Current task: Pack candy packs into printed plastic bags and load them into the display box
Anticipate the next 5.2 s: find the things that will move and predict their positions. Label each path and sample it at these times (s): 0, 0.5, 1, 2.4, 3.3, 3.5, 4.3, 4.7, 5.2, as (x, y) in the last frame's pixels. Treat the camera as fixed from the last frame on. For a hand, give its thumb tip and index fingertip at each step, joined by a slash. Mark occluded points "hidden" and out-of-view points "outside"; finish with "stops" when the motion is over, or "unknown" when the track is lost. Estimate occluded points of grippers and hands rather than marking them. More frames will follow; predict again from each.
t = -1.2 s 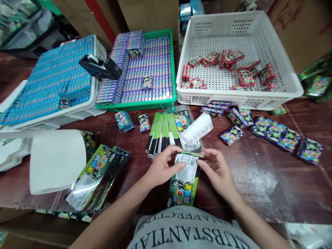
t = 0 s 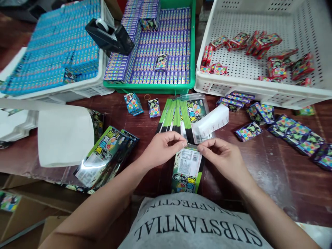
green and black printed plastic bag: (187, 172) (189, 168) (191, 161) (191, 161) (186, 181) (185, 168) (216, 177) (228, 185) (223, 192)
curled white sticker sheet: (211, 122) (209, 123) (209, 120) (197, 111) stops
blue candy pack: hidden hidden hidden hidden hidden (195, 196) (248, 148) (242, 145) (247, 170)
left hand: (187, 144)/(186, 145) (188, 147)/(189, 146) (200, 120)/(210, 101) (194, 119)/(186, 106) (192, 161)/(186, 152) (179, 147)/(173, 135) (198, 186)/(194, 152) (216, 200)/(215, 163) (215, 180)/(218, 153)
right hand: (200, 147)/(201, 148) (213, 134)/(205, 124) (220, 120)/(211, 117) (227, 120)/(238, 92) (198, 157)/(202, 132) (219, 164)/(243, 139) (252, 150)/(264, 126) (257, 160)/(315, 124) (256, 168)/(260, 125)

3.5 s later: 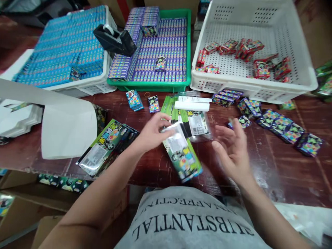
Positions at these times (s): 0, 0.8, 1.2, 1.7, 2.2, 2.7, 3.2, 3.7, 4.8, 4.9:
green and black printed plastic bag: (182, 152) (210, 157) (220, 161) (216, 168) (211, 160) (215, 165) (217, 167) (208, 163) (200, 166) (199, 166)
blue candy pack: (191, 176) (235, 131) (229, 127) (234, 148) (221, 136) (222, 140) (227, 143) (223, 136) (203, 145) (201, 145)
left hand: (176, 134)/(170, 124) (194, 168)/(190, 139) (209, 177)/(208, 148) (208, 161)/(210, 138) (202, 157)/(198, 130) (204, 161)/(209, 139) (206, 163)/(210, 142) (200, 159)/(209, 141) (192, 144)/(191, 140) (193, 145)/(193, 141)
right hand: (211, 147)/(230, 122) (238, 131)/(247, 111) (241, 137)/(282, 105) (242, 147)/(242, 109) (236, 140)/(249, 105) (225, 139)/(218, 111) (227, 145)/(205, 123) (231, 140)/(224, 109) (214, 153)/(235, 129) (215, 153)/(235, 127)

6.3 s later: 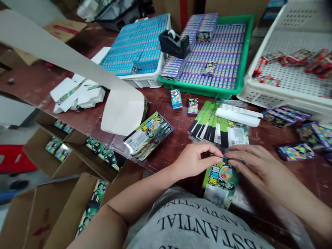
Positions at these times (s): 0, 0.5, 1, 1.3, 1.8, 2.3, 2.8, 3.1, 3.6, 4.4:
green and black printed plastic bag: (220, 184) (147, 128) (142, 131) stops
green and black printed plastic bag: hidden hidden (230, 153) (215, 155) (212, 167) (221, 163) (219, 173) (220, 169) (222, 169) (204, 161)
blue candy pack: (176, 98) (176, 98) (176, 98) (176, 98) (176, 98) (176, 98) (176, 98) (176, 98) (176, 98) (169, 96)
left hand: (225, 162)/(224, 159) (154, 140)/(151, 124) (223, 159)/(218, 155) (222, 153)/(224, 150) (222, 171)/(211, 158) (214, 143)/(212, 146) (214, 153)/(215, 145) (217, 143)/(217, 140) (227, 150)/(222, 148) (216, 148)/(211, 149)
right hand: (235, 167)/(227, 159) (160, 111)/(161, 108) (243, 185)/(236, 176) (234, 178)/(228, 165) (231, 161)/(231, 159) (231, 156)/(225, 160) (237, 158)/(230, 150) (234, 153)/(229, 143) (241, 150)/(233, 154) (168, 106)/(170, 90)

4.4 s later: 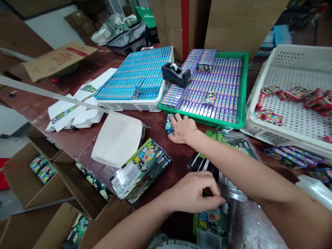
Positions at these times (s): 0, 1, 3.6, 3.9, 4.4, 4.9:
green and black printed plastic bag: (212, 223) (224, 191) hidden hidden hidden (244, 224)
blue candy pack: (170, 122) (317, 232) hidden hidden hidden hidden
left hand: (225, 204)/(219, 202) (210, 157)/(208, 155) unknown
right hand: (169, 135)/(171, 118) (301, 242)/outside outside outside outside outside

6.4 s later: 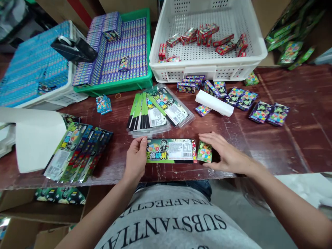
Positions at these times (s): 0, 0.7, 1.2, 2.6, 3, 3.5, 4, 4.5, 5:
green and black printed plastic bag: (169, 150) (164, 139) (169, 152) (167, 144) (166, 140) stops
curled white sticker sheet: (214, 103) (214, 103) (214, 103) (210, 103) (184, 119) (177, 114) stops
green candy pack: (205, 152) (190, 134) hidden hidden hidden hidden hidden hidden hidden
left hand: (147, 138)/(147, 138) (137, 132)/(139, 133) (162, 143)/(161, 128) (169, 126)/(169, 129) (172, 119)/(172, 122) (172, 117)/(172, 120) (172, 117)/(174, 119) (171, 118)/(172, 120) (171, 119)/(171, 122)
right hand: (206, 165)/(200, 138) (189, 151)/(189, 133) (182, 133)/(176, 126) (212, 111)/(216, 98) (191, 134)/(183, 125) (181, 116)/(180, 109) (179, 122)/(175, 122) (171, 129)/(171, 125) (172, 128)/(171, 125)

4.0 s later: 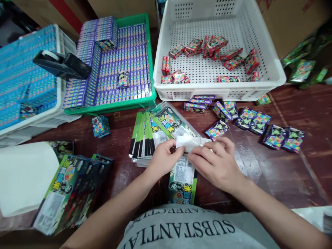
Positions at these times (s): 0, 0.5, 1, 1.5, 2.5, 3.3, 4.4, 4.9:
green and black printed plastic bag: (183, 181) (183, 181) (183, 181) (183, 181) (183, 181) (183, 181) (183, 192) (167, 154)
curled white sticker sheet: (191, 143) (192, 144) (191, 145) (194, 145) (192, 131) (196, 137) (196, 125) (196, 125)
left hand: (185, 148)/(186, 148) (183, 149)/(184, 150) (185, 154)/(184, 155) (184, 152)/(184, 147) (195, 138)/(192, 109) (189, 121)/(186, 126) (184, 169)/(186, 168) (146, 148)/(141, 133)
right hand: (196, 159)/(190, 159) (187, 170)/(186, 162) (189, 166)/(185, 160) (209, 151)/(202, 132) (200, 124)/(200, 122) (205, 124)/(204, 129) (195, 174)/(194, 150) (239, 175)/(239, 165)

